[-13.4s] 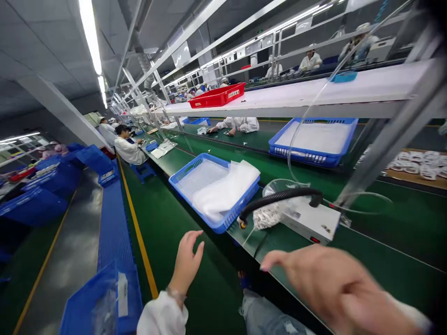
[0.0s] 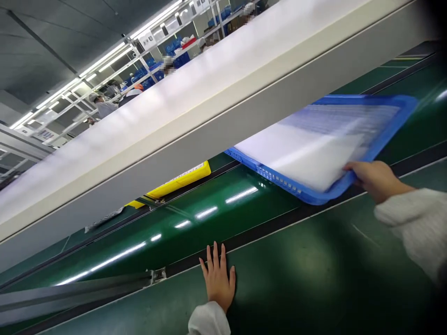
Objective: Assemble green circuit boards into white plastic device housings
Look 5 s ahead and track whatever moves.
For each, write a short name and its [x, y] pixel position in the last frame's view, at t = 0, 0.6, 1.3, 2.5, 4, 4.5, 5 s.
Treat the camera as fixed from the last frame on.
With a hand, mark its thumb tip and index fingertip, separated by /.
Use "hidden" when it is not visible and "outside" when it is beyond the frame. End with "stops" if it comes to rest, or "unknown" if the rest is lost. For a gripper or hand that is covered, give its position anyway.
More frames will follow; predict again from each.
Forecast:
blue plastic basket with white foam sheets: [318, 146] [285, 134] [293, 128] [292, 128] [292, 132] [282, 132] [280, 134]
left hand: [228, 265]/[222, 244] [211, 216]/[207, 206] [209, 210]/[208, 199] [182, 179]/[183, 181] [190, 186]/[192, 187] unknown
right hand: [337, 154]/[336, 154] [296, 154]/[306, 158] [300, 149]/[294, 146] [268, 196]/[262, 191] [258, 147]/[263, 141] [263, 145]/[266, 136] [272, 217]/[266, 215]

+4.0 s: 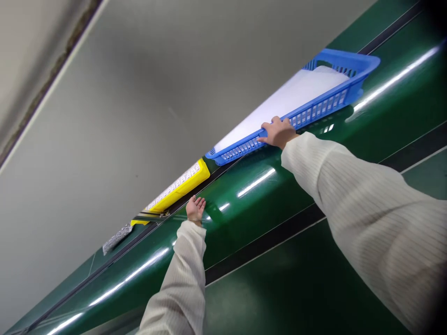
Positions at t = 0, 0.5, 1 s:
blue plastic basket with white foam sheets: [297, 108] [284, 111] [282, 115]
right hand: [258, 137]/[263, 128] [264, 133]/[264, 121] [291, 220]/[283, 217]

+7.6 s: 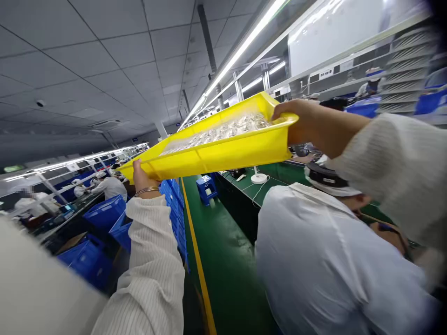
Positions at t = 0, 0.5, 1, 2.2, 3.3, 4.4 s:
yellow tray of white plastic housings: [210, 141] [199, 146] [200, 163] [206, 148] [213, 147] [213, 147]

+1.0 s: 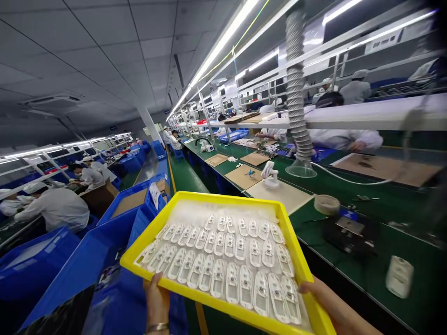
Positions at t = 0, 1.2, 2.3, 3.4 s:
yellow tray of white plastic housings: [220, 256] [204, 162] [211, 157] [211, 157]
left hand: [163, 269]/[153, 256] [190, 164]/[189, 162] [198, 162]/[198, 163] [222, 176]/[227, 173]
right hand: [302, 289]/[283, 265] [216, 169]/[218, 167] [215, 170]/[218, 169] [219, 192]/[221, 193]

